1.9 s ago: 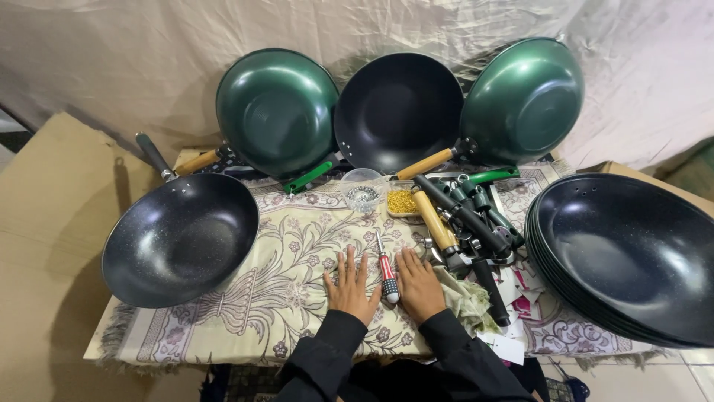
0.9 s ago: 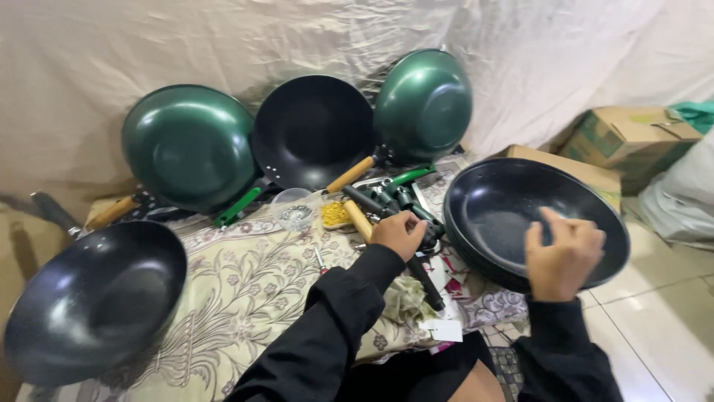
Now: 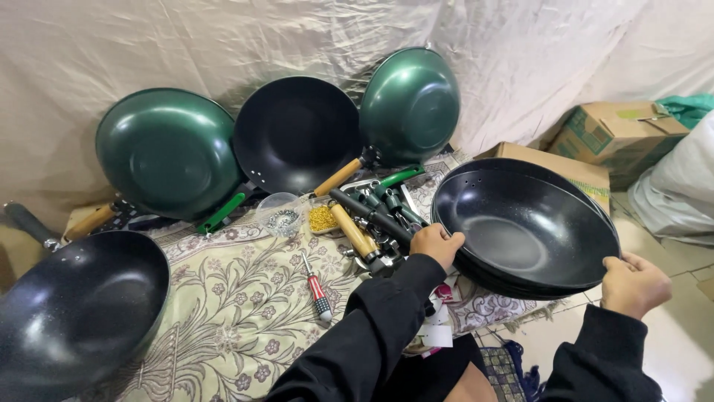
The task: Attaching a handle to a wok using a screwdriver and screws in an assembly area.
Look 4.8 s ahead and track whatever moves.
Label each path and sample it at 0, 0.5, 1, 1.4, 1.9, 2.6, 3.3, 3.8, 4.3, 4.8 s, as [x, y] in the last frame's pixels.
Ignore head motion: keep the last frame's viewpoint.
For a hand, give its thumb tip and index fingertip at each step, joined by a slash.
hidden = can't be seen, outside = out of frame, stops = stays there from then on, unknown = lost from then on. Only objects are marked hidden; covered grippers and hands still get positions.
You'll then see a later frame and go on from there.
handleless wok, black inside and green outside: [524, 227] [493, 192] [318, 213] [268, 272] [280, 295] [282, 320] [286, 324] [285, 324] [281, 322] [278, 321]
screwdriver with flag-pattern grip: [317, 290] [317, 290] [317, 290] hidden hidden hidden [357, 271] [348, 270] [343, 290] hidden
left hand: [458, 236]/[442, 246] [408, 219]/[393, 229] [239, 271]/[239, 260] [195, 337]/[186, 353] [194, 348]/[187, 367] [193, 353]/[180, 364] [210, 311]/[195, 317] [213, 286]/[216, 267] [218, 274]/[225, 251] [228, 264]/[237, 241]
right hand: [606, 260]/[618, 252] [580, 226]/[587, 242] [403, 225]/[415, 208] [350, 271]/[351, 249] [356, 319]/[351, 312] [369, 288]/[353, 267] [356, 286]/[364, 267] [350, 284]/[357, 268] [356, 278]/[342, 276] [347, 302]/[347, 268]

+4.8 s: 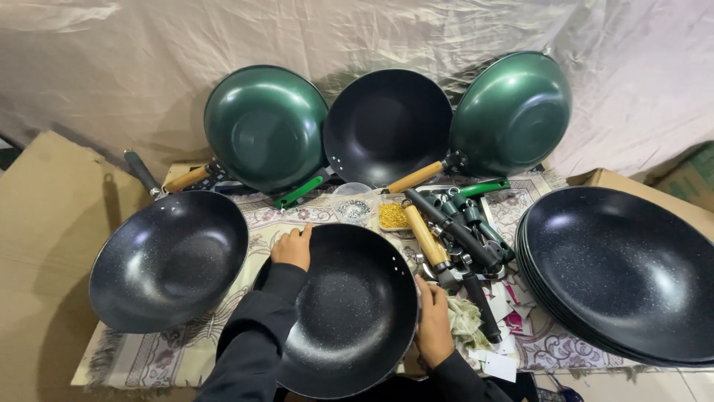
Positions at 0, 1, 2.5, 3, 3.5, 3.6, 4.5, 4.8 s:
shiny metal handle bracket: hidden hidden [434, 274] [432, 274] [414, 239] [414, 239] [389, 250] [387, 259]
black wok handle: [482, 309] [482, 309] [489, 272] [493, 255] [453, 278] [448, 280] [443, 283] [457, 297]
left hand: [297, 243]/[309, 224] [425, 266]/[412, 263] [425, 265]/[426, 258] [427, 257]/[425, 251] [418, 242]/[422, 234] [418, 242]/[422, 234] [390, 245]/[389, 236] [378, 250]/[378, 241]
right hand: [411, 309]/[419, 275] [435, 278]/[442, 264] [471, 286]/[479, 255] [477, 254]/[497, 232] [440, 244]/[448, 216] [439, 246]/[444, 222] [436, 253]/[447, 229] [433, 256]/[444, 234]

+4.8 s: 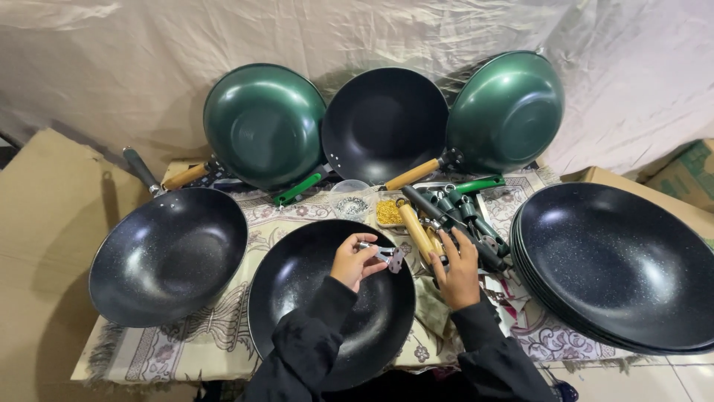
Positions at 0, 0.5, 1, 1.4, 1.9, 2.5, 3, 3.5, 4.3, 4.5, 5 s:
shiny metal handle bracket: [385, 256] [382, 258] [396, 245] [417, 234] [412, 233] [388, 237] [395, 259] [396, 261] [409, 264] stops
black wok handle: [455, 289] [480, 321] stops
left hand: [377, 247]/[376, 238] [375, 251]/[374, 242] [401, 241]/[399, 232] [424, 233]/[419, 226] [425, 234]/[422, 226] [393, 233]/[389, 227] [410, 271]/[398, 242] [394, 248]/[392, 242] [401, 354]/[402, 317] [391, 353]/[389, 342] [378, 332]/[383, 330]
right hand: [430, 252]/[441, 231] [457, 252]/[463, 240] [429, 216]/[430, 205] [438, 180]/[439, 174] [446, 209]/[456, 190] [400, 251]/[400, 232] [408, 260]/[402, 251] [401, 263]/[397, 258] [413, 265]/[410, 262] [413, 264]/[409, 262] [412, 259]/[407, 261]

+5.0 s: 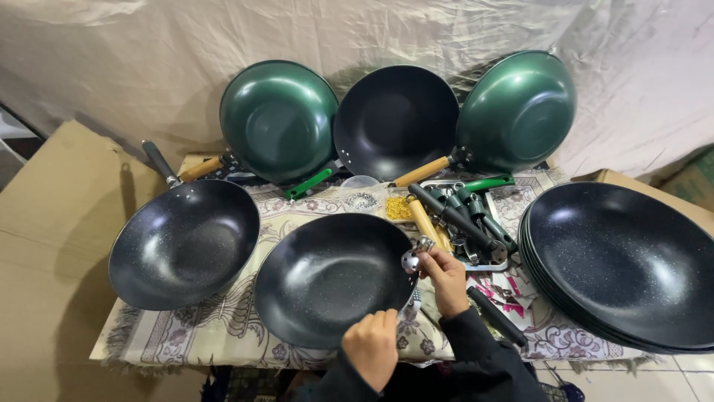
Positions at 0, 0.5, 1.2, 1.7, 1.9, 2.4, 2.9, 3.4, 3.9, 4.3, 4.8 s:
shiny metal handle bracket: [416, 255] [413, 215] [385, 213] [367, 266] [354, 277] [347, 277] [347, 277] [345, 281] stops
left hand: [386, 325]/[391, 323] [337, 298]/[338, 296] [328, 286]/[319, 294] [319, 279]/[313, 290] [319, 280]/[312, 290] [318, 281]/[311, 294] [319, 282]/[310, 295] [323, 283]/[310, 299] [332, 289]/[308, 298] stops
right hand: [421, 254]/[416, 256] [419, 213]/[410, 213] [394, 211]/[387, 212] [368, 258]/[363, 254] [361, 265]/[349, 266] [355, 269]/[344, 261] [353, 271]/[347, 262] [349, 275]/[346, 267] [351, 276]/[343, 265] [354, 284]/[346, 254] [356, 294]/[347, 257]

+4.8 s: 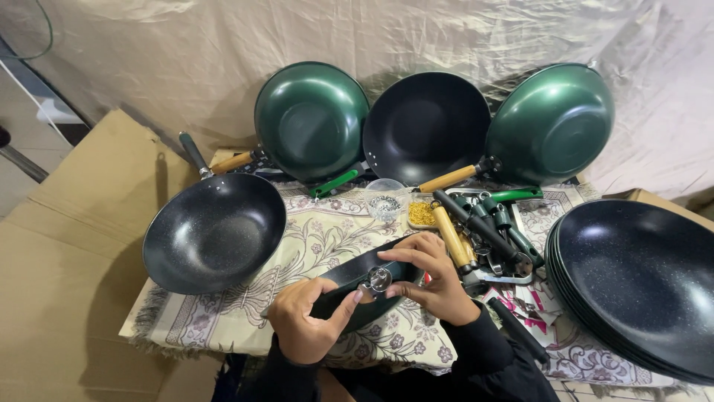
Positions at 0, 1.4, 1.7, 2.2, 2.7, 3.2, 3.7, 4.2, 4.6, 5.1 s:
handleless wok, black inside and green outside: [357, 285] [353, 285] [353, 285] [353, 285] [352, 287] [349, 291] [342, 281] [336, 270] [329, 246] [327, 244]
shiny metal handle bracket: [375, 283] [381, 293] [381, 293] [382, 294] [379, 296] [373, 300] [361, 289] [340, 272] [306, 251] [296, 251]
left hand: [358, 290]/[334, 297] [361, 297]/[339, 307] [360, 297]/[339, 307] [364, 300]/[341, 308] [359, 302]/[338, 308] [358, 312]/[339, 306] [353, 300]/[337, 301] [334, 283]/[321, 290] [304, 266]/[297, 275] [297, 266]/[288, 277]
right hand: [387, 295]/[380, 257] [388, 296]/[383, 273] [390, 296]/[385, 273] [391, 296]/[385, 273] [386, 299]/[383, 277] [380, 303]/[376, 282] [369, 294]/[364, 269] [348, 274]/[340, 237] [389, 202]/[388, 191] [382, 229]/[380, 224]

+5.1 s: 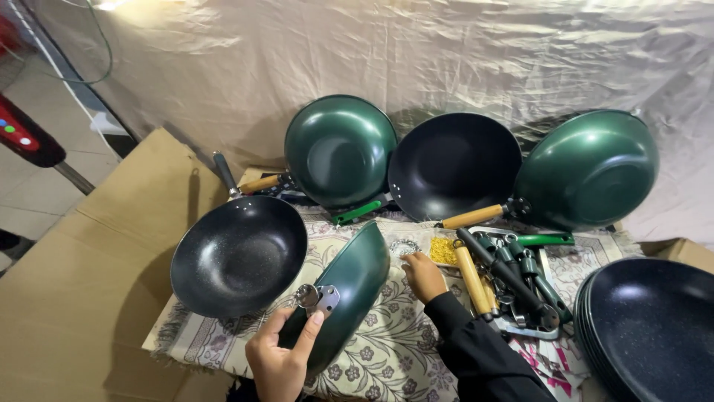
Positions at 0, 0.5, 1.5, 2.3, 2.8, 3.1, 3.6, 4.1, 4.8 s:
handleless wok, black inside and green outside: [348, 293] [349, 295] [356, 301] [358, 300] [356, 317] [358, 322] [356, 328] stops
shiny metal handle bracket: [317, 297] [323, 298] [337, 306] [338, 306] [352, 313] [359, 322] stops
clear plastic tub of screws: [406, 246] [427, 285] [426, 295] stops
left hand: [317, 314]/[307, 323] [321, 315]/[313, 323] [333, 323]/[322, 331] [333, 324]/[323, 331] [346, 332]/[332, 336] [355, 339]/[337, 341] stops
right hand: [403, 265]/[401, 258] [423, 307]/[425, 306] [414, 286]/[416, 288] [419, 278]/[422, 279] [362, 260]/[367, 255] [349, 306]/[349, 302] [359, 314]/[358, 319] [360, 317]/[359, 322] [350, 320]/[357, 322]

